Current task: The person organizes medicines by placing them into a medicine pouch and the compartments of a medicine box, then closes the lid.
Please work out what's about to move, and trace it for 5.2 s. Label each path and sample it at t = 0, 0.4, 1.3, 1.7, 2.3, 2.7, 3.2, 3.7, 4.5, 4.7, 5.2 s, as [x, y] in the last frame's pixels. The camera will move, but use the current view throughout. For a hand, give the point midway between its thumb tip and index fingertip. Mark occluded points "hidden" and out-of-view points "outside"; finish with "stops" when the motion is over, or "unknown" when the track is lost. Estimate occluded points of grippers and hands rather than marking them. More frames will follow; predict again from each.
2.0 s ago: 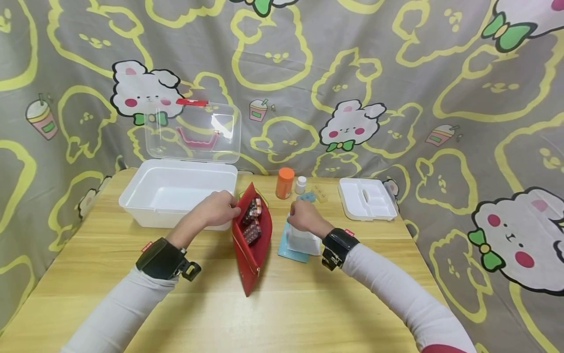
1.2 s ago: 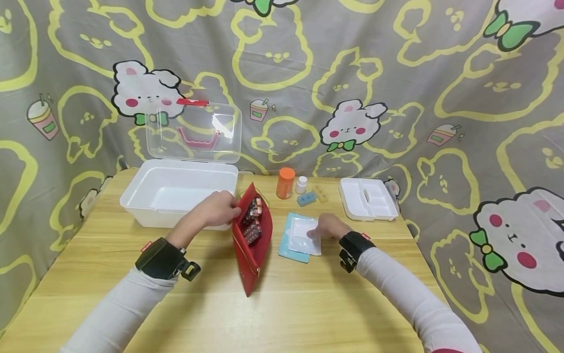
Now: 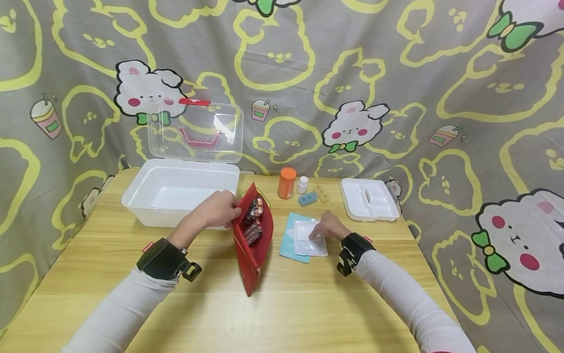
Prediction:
white flat packet: [310, 237] [311, 238] [292, 214] [276, 219] [270, 223] [262, 232] [256, 237] stops
right hand: [318, 233] [318, 234] [300, 205] [285, 208] [280, 214] [268, 226] [260, 231] [258, 230] [276, 215] [288, 217] [305, 229]

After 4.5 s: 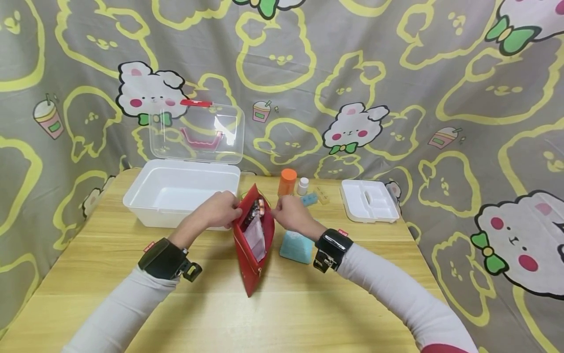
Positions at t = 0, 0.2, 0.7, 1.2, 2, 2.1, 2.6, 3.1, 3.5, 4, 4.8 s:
light blue flat packet: [297, 245] [297, 245] [298, 239] [297, 239] [300, 237] [300, 237] [301, 236] [299, 232] [297, 225] [281, 210] [259, 225]
right hand: [277, 216] [289, 217] [306, 230] [302, 241] [307, 230] [306, 232] [308, 230] [311, 225] [304, 218] [286, 204] [260, 220]

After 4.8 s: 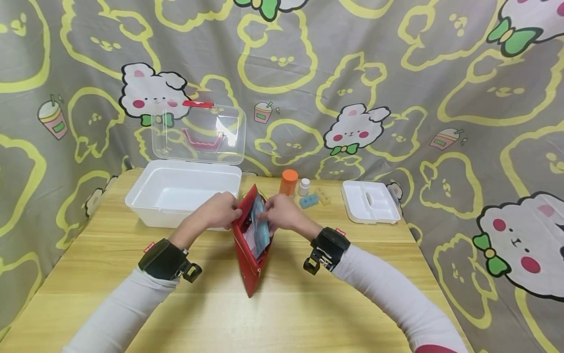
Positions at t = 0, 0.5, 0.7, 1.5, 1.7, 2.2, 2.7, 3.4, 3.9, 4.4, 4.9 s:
light blue flat packet: [260, 226] [255, 233] [255, 235] [250, 236] stops
yellow-green pill case: hidden hidden hidden [267, 200] [267, 200] [266, 200] [273, 207] [283, 225] [283, 226] [285, 228] [287, 222]
right hand: [261, 221] [258, 228] [258, 229] [275, 198] [271, 199] [269, 206] [278, 216] [293, 231] [284, 230] [287, 227] [292, 217]

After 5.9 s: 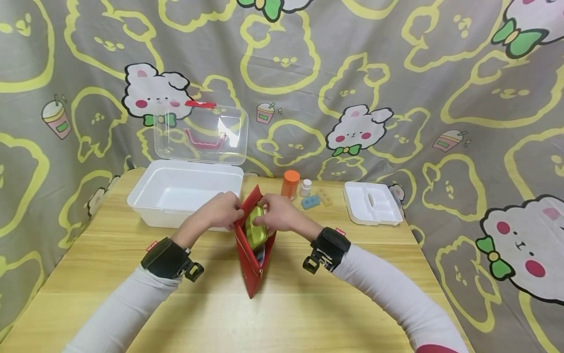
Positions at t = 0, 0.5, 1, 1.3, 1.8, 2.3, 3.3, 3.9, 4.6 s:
red zippered pouch: [254, 247] [253, 246] [252, 246] [252, 246] [254, 245] [256, 246] [257, 248] [265, 248] [267, 232]
yellow-green pill case: [256, 228] [251, 234] [245, 235] [245, 238] [255, 241] stops
left hand: [241, 218] [240, 217] [237, 217] [237, 217] [238, 218] [243, 218] [256, 223] [259, 231] [238, 225]
right hand: [255, 217] [248, 225] [244, 228] [245, 223] [274, 213] [272, 217] [276, 207] [283, 207] [305, 212]

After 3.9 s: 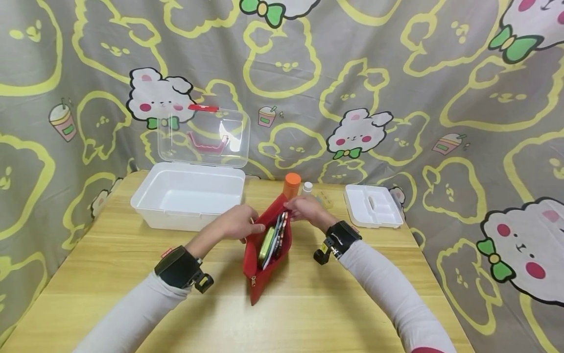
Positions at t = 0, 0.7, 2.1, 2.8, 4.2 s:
red zippered pouch: [266, 249] [268, 233] [277, 222] stops
left hand: [260, 232] [240, 226] [238, 216] stops
right hand: [285, 208] [306, 214] [320, 212] [251, 231] [241, 225]

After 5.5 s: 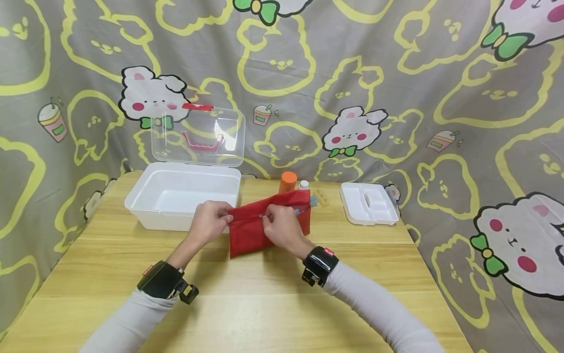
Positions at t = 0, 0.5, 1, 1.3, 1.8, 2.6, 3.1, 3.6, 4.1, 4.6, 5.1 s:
red zippered pouch: [267, 225] [266, 225] [264, 224] [264, 224] [264, 224] [258, 221] [235, 178] [198, 145] [184, 170] [183, 192] [184, 196]
left hand: [231, 217] [226, 215] [220, 217] [220, 217] [222, 220] [212, 210] [180, 155] [136, 110] [128, 140] [131, 173] [135, 180]
right hand: [264, 220] [287, 215] [312, 212] [313, 212] [311, 208] [306, 202] [289, 166] [249, 139] [229, 162] [227, 184] [227, 192]

